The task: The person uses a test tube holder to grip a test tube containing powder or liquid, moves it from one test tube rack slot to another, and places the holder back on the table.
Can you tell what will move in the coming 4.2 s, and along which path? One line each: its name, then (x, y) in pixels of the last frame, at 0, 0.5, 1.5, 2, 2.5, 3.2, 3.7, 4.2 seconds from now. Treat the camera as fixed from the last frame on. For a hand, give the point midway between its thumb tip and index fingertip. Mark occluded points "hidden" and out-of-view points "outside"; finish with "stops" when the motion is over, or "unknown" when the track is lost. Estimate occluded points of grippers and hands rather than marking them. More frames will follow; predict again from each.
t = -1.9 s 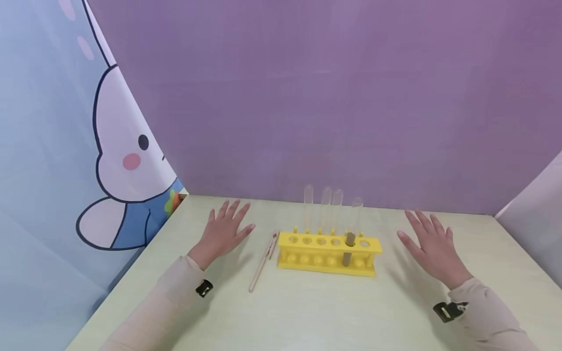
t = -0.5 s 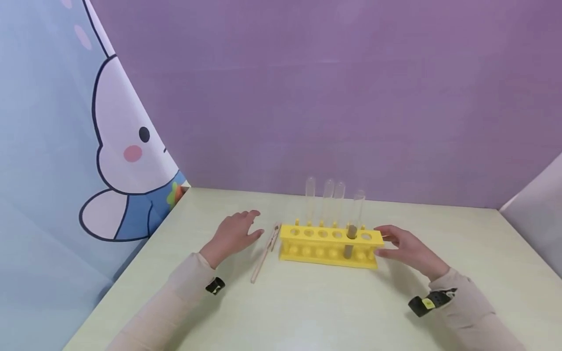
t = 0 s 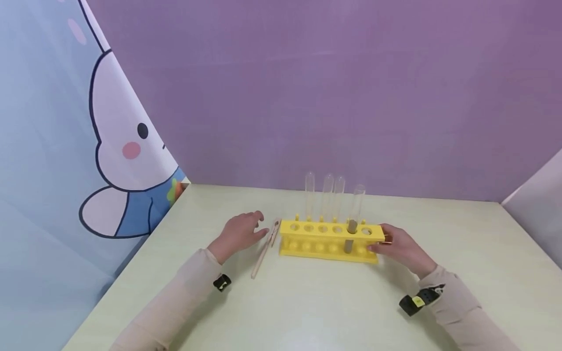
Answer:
wooden test tube holder: (268, 245) (268, 245) (270, 241) (268, 223) (259, 202) (270, 194) (293, 193) (316, 188)
left hand: (263, 228) (267, 235) (268, 246) (259, 233) (250, 211) (258, 205) (278, 202) (298, 197)

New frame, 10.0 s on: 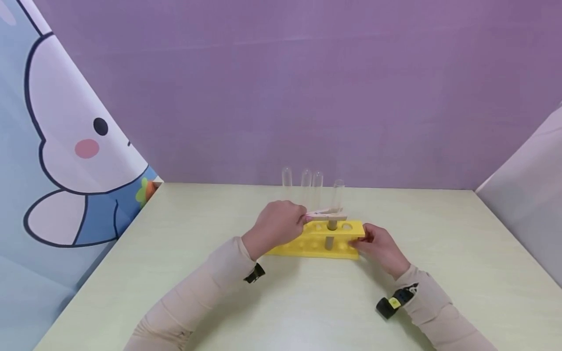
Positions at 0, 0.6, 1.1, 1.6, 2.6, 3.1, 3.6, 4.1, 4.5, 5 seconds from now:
wooden test tube holder: (315, 214) (314, 222) (313, 223) (312, 223) (312, 217) (313, 215) (314, 213) (312, 208) (306, 203) (292, 197)
glass test tube with brown powder: (334, 215) (334, 215) (334, 215) (334, 215) (335, 209) (336, 206) (337, 202) (337, 197) (330, 191) (316, 184)
left hand: (302, 224) (302, 230) (301, 230) (303, 229) (299, 222) (300, 220) (300, 217) (300, 213) (294, 208) (281, 203)

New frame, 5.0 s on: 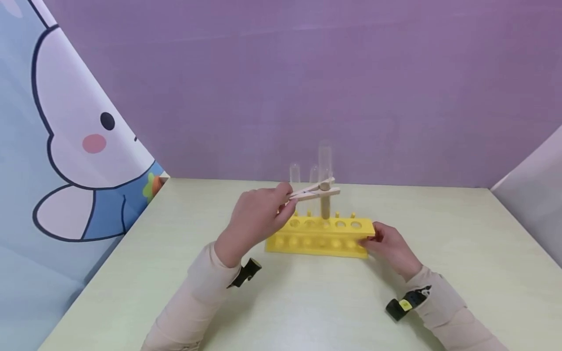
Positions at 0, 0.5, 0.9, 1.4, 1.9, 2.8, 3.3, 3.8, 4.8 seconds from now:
wooden test tube holder: (301, 194) (290, 192) (287, 193) (285, 197) (289, 205) (289, 216) (289, 220) stops
glass test tube with brown powder: (325, 181) (314, 177) (311, 179) (308, 184) (311, 192) (311, 205) (311, 210) stops
left hand: (289, 201) (278, 199) (273, 200) (274, 204) (275, 210) (277, 222) (279, 225) stops

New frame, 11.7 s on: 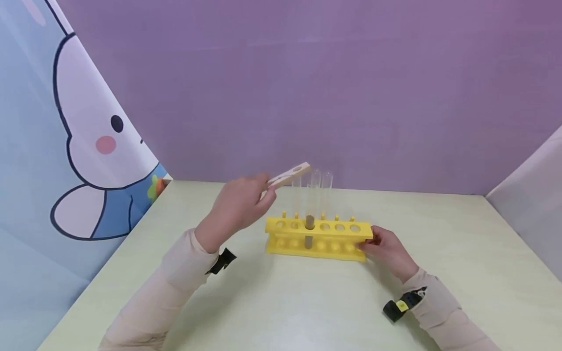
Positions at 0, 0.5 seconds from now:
left hand: (268, 192) (256, 196)

